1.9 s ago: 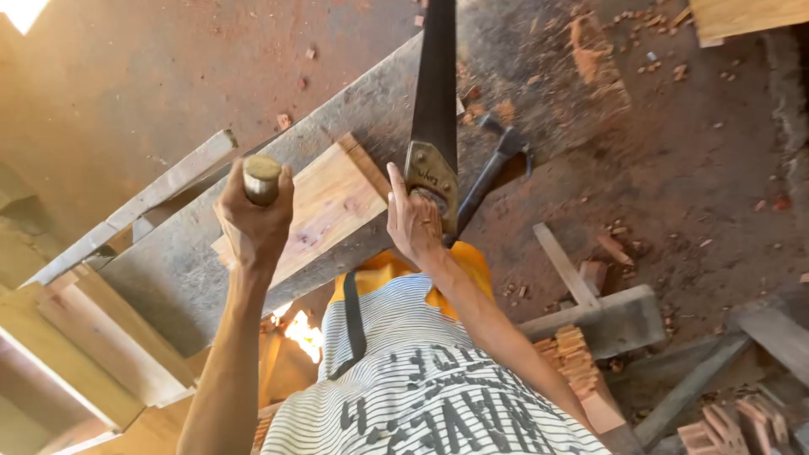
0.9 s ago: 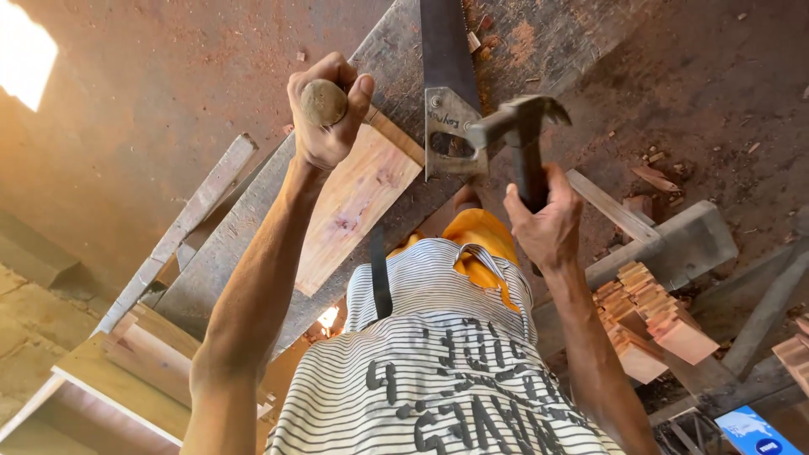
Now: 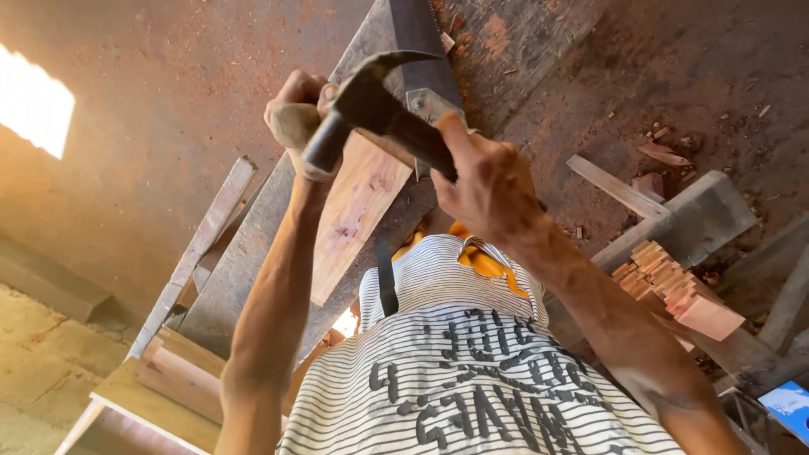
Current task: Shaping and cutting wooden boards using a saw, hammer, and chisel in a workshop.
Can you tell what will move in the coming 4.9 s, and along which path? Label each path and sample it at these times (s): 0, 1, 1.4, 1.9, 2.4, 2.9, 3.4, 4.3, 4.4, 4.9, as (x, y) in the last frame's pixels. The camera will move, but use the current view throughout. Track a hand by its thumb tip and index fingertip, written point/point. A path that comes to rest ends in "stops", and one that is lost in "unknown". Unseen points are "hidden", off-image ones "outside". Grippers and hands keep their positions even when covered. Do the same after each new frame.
claw hammer: (411, 133) (428, 179) (420, 194) (449, 167) (431, 196) (458, 192) (431, 184) (424, 160) (427, 168) (431, 143)
wide chisel with wooden handle: (297, 126) hidden hidden (351, 156) (347, 158) (343, 160) (326, 150) (326, 155) stops
left hand: (334, 85)/(336, 101) (386, 145)/(375, 143) (387, 146)/(384, 139) (396, 141)/(384, 154) (403, 155)/(399, 159) (390, 151)/(377, 157) (364, 115)/(357, 126) (357, 108)/(342, 126) (358, 128)/(354, 128) (367, 153)/(352, 151)
right hand: (445, 161)/(448, 140) (455, 196)/(460, 167) (444, 206)/(447, 182) (473, 197)/(477, 178) (462, 216)/(461, 193) (476, 206)/(482, 182) (464, 203)/(465, 179) (452, 187)/(455, 158) (453, 191)/(458, 162) (455, 180)/(455, 157)

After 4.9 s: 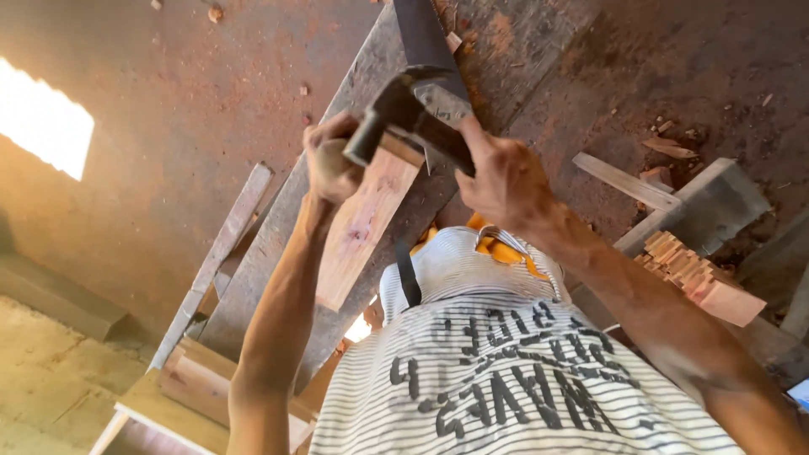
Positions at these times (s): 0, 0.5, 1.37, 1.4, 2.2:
claw hammer: (436, 133) (465, 158) (401, 202) (398, 205) (470, 56)
wide chisel with wooden handle: (334, 157) (332, 191) hidden hidden (279, 176)
left hand: (373, 148)/(359, 148) (355, 173)/(354, 182) (370, 187)/(367, 174) (365, 185)/(364, 172) (306, 159)/(287, 156)
right hand: (463, 168)/(461, 144) (468, 184)/(479, 170) (432, 204)/(424, 187) (431, 207)/(421, 186) (457, 99)/(472, 88)

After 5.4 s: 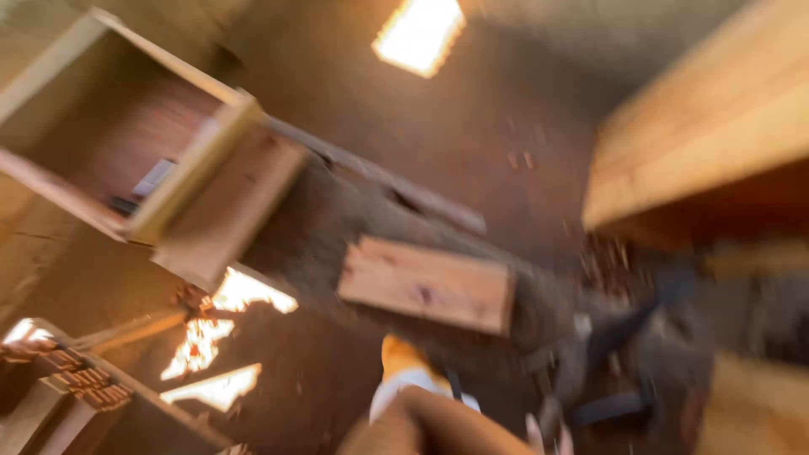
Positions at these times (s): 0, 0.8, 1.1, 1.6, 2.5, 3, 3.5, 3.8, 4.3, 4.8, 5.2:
wide chisel with wooden handle: hidden (568, 422) (544, 416) (556, 413) (549, 412) (537, 401) (533, 345) (532, 348) (542, 368) (586, 396) (548, 361)
short wooden board with tenons: (426, 286) (439, 289) (441, 286) (444, 284) (443, 284) (444, 284) (442, 285) (443, 285) (443, 287) (441, 286) (438, 271)
left hand: outside (483, 338)/(509, 288) (486, 332)/(513, 289) (487, 332)/(514, 289) (485, 332)/(513, 289) (487, 330)/(514, 289) (487, 332)/(513, 289) (489, 331)/(514, 288) (486, 331)/(513, 290) (464, 333)/(497, 277) (457, 306)/(491, 272)
right hand: (527, 424)/(531, 423) outside/(584, 447) outside/(575, 437) outside/(587, 427) (570, 453)/(579, 429) (560, 434)/(565, 413) (554, 370)/(563, 353) (553, 372)/(561, 357) (558, 397)/(565, 381) (574, 418)/(582, 415) (550, 388)/(571, 383)

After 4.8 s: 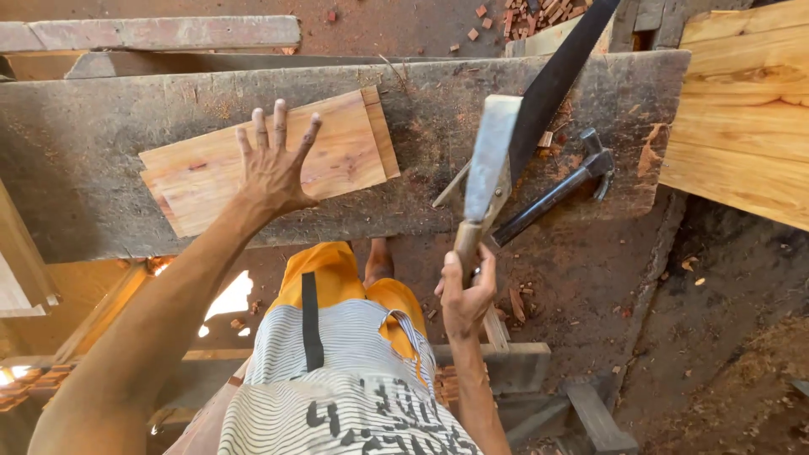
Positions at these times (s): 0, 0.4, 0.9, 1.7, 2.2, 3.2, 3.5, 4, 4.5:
hand saw: (541, 107) (541, 107) (541, 107) (543, 139) (438, 240) (454, 275) (441, 282) (436, 284) (433, 261)
wide chisel with wooden handle: (478, 202) (428, 182) (306, 216) (274, 187) stops
short wooden board with tenons: (269, 162) (244, 149) (178, 92) (277, 124) (283, 122) (282, 121) (286, 122) (288, 126) (293, 126)
left hand: (319, 209)/(316, 116) (277, 197)/(302, 117) (274, 98)/(282, 54) (362, 167)/(373, 89) (341, 140)/(374, 81) (341, 134)/(368, 77) (349, 146)/(367, 83) stops
right hand: (450, 259)/(463, 243) (418, 237)/(442, 215) (350, 249)/(339, 223) (505, 219)/(540, 199) (454, 358)/(472, 326) (482, 400)/(497, 367) (473, 412)/(486, 375) (466, 398)/(478, 367) (457, 372)/(467, 340)

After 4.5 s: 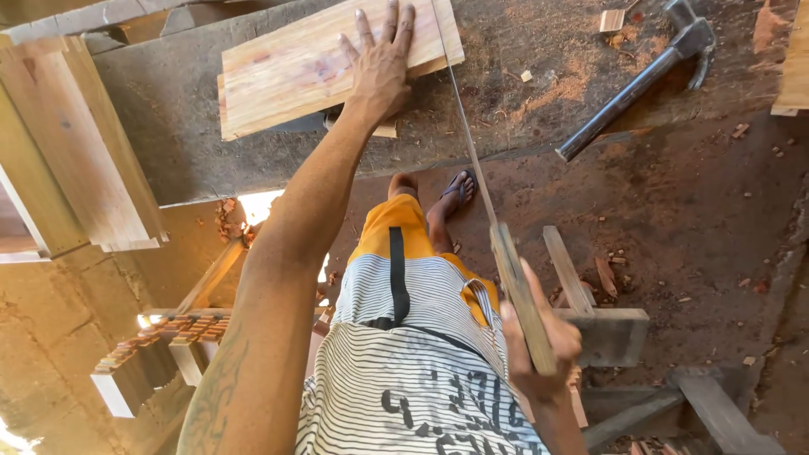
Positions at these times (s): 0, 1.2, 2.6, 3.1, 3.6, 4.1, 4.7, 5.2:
hand saw: (480, 177) (470, 131) (490, 21) (468, 98) (466, 85) (471, 124) (469, 112) (478, 142)
short wooden board with tenons: (338, 66) (333, 57) (338, 26) (348, 43) (349, 40) (354, 31) (358, 36) (370, 31)
left hand: (396, 83)/(408, 4) (395, 82)/(408, 2) outside outside outside outside outside outside
right hand: (508, 293)/(521, 257) (486, 242)/(504, 205) (503, 182)/(512, 149) (478, 208)/(482, 187) (475, 191)/(486, 164) (484, 237)/(493, 217) (478, 225)/(487, 200) (482, 244)/(493, 223)

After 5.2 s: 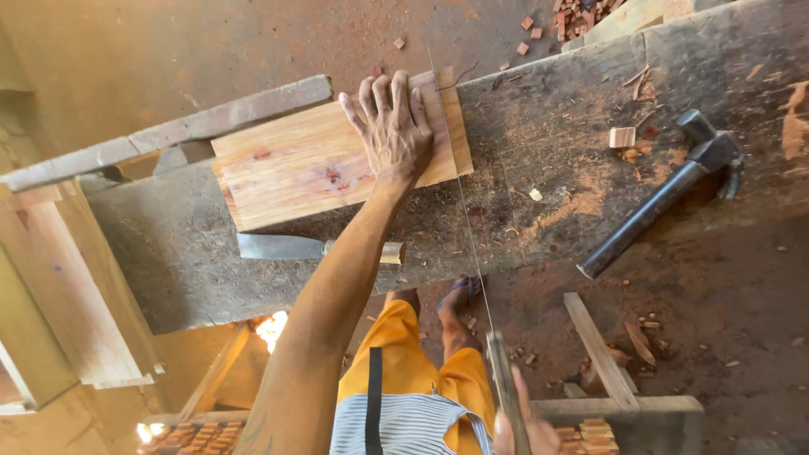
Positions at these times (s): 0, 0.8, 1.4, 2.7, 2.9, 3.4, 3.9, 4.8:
hand saw: (478, 265) (446, 107) (446, 148) (475, 249) (443, 96) (636, 234) (619, 306) (638, 302)
short wooden board with tenons: (341, 152) (343, 155) (348, 163) (355, 165) (351, 163) (362, 182) (362, 209) (320, 69)
left hand: (415, 95)/(402, 76) (421, 101)/(408, 83) (421, 111)/(408, 94) (423, 119)/(410, 98) (424, 119)/(410, 98) (420, 169)/(411, 127) (414, 226)/(438, 195) (308, 44)/(305, 16)
right hand: (499, 378)/(509, 349) (456, 212)/(467, 176) (463, 253)/(477, 218) (475, 298)/(493, 259) (452, 206)/(468, 173) (611, 441)/(627, 406) outside outside

